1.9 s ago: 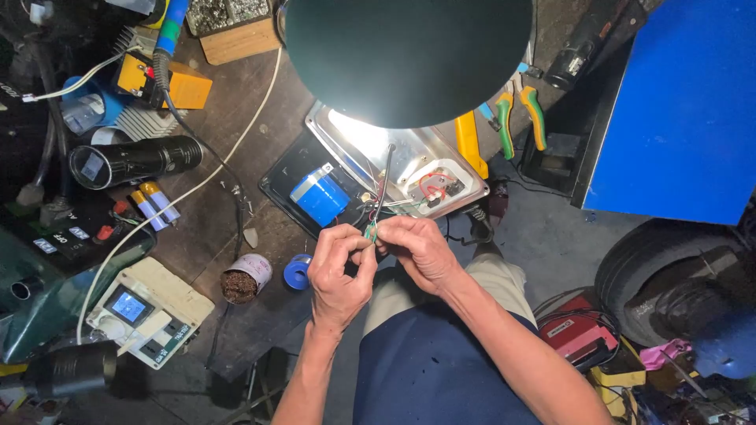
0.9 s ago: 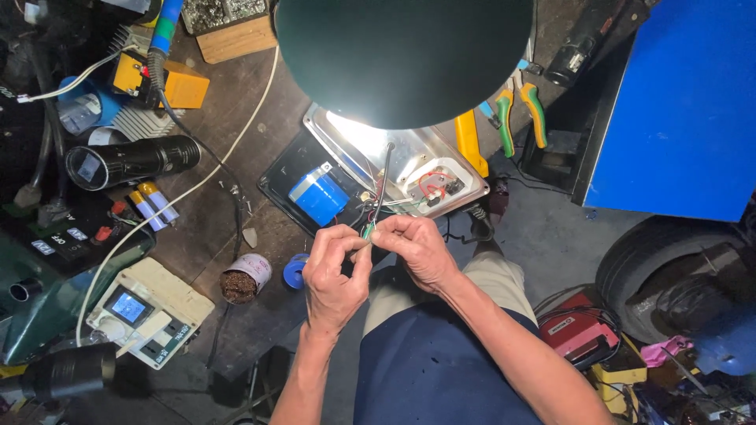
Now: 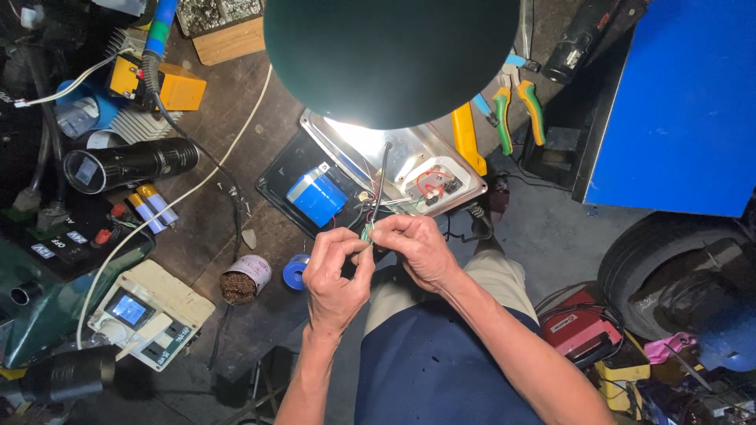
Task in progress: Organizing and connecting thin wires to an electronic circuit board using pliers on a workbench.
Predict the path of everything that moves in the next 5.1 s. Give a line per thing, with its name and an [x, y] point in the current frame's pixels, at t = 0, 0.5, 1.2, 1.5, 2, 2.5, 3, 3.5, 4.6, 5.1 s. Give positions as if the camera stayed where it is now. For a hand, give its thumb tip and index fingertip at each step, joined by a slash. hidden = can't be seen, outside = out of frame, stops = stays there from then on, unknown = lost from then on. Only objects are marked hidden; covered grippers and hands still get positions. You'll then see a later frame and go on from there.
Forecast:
left hand: [363, 245]/[366, 245] [363, 243]/[365, 242] [365, 244]/[365, 244] [362, 243]/[363, 245] [359, 243]/[361, 241] [362, 244]/[363, 244] [359, 244]/[360, 244] [360, 244]/[360, 244] [358, 247]/[342, 226] [355, 240]/[339, 224]

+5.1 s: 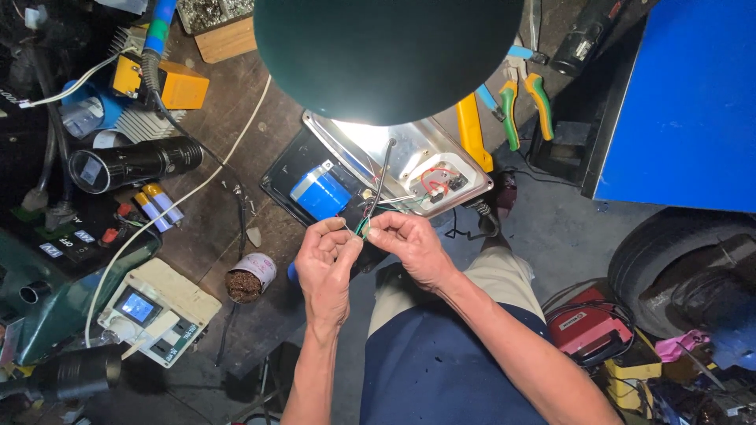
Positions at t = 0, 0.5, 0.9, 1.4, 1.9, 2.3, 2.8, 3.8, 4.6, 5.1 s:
left hand: [359, 238]/[342, 222] [362, 242]/[340, 228] [371, 243]/[353, 222] [363, 229]/[360, 230] [363, 226]/[359, 224] [364, 228]/[362, 228] [367, 228]/[363, 229] [363, 229]/[363, 234] [366, 226]/[366, 228] [367, 237]/[358, 222]
right hand: [365, 230]/[364, 226] [369, 219]/[366, 222] [361, 214]/[366, 217] [363, 210]/[366, 217] [361, 212]/[365, 220] [364, 213]/[366, 222] stops

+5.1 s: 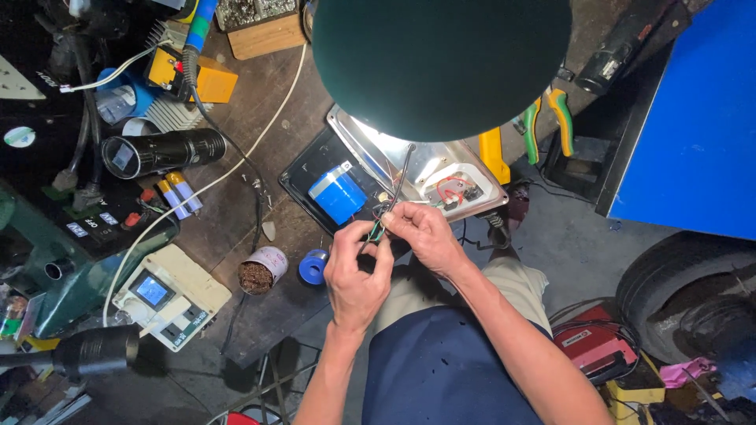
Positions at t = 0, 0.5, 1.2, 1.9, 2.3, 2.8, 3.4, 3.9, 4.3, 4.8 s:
small green circuit board with wires: [376, 233] [383, 234] [383, 235] stops
left hand: [381, 240]/[374, 224] [376, 243]/[380, 235] [374, 245]/[380, 238] [361, 243]/[366, 227] [374, 241]/[387, 232] [384, 238]/[390, 232] [384, 240]/[385, 237] [391, 241]/[395, 235] [391, 240]/[393, 234] [380, 238]/[389, 234]
right hand: [383, 216]/[386, 227] [391, 212]/[387, 222] [382, 238]/[383, 232] [395, 219]/[387, 217] [396, 221]/[391, 221] [394, 221]/[389, 220] [396, 218]/[386, 223] [392, 233]/[391, 222] stops

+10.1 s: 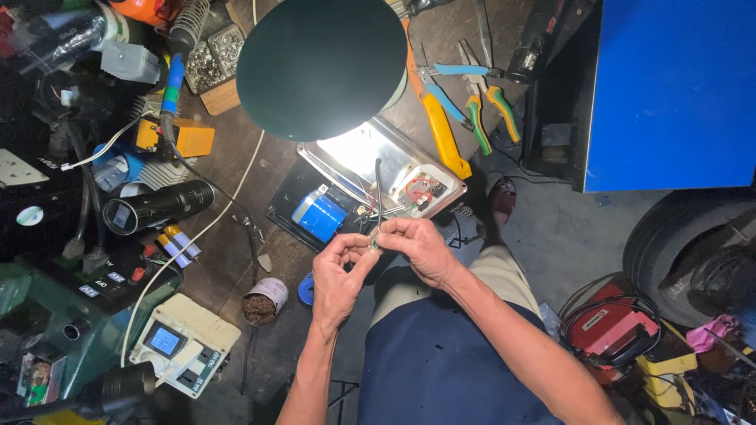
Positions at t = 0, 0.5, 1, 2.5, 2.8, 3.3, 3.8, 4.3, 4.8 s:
left hand: [376, 252]/[370, 240] [369, 243]/[372, 235] [365, 244]/[362, 235] [371, 247]/[371, 238] [367, 247]/[371, 238] [368, 243]/[371, 236] [370, 246]/[371, 237] [362, 241]/[367, 233] [356, 241]/[367, 234]

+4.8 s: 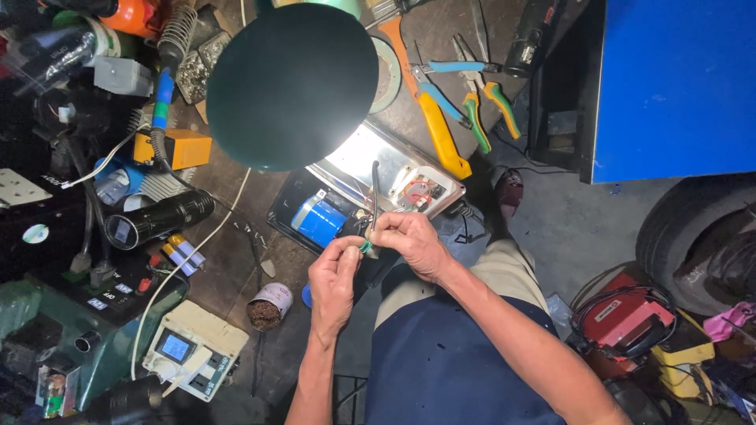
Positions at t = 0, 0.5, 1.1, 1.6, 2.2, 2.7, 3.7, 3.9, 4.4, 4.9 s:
left hand: [354, 247]/[365, 240] [350, 248]/[363, 241] [368, 252]/[366, 244] [374, 248]/[371, 239] [362, 242]/[365, 244] [364, 247]/[372, 238] [373, 246]/[378, 243] [374, 247]/[378, 246] [368, 248]/[370, 240] [374, 256]/[372, 244]

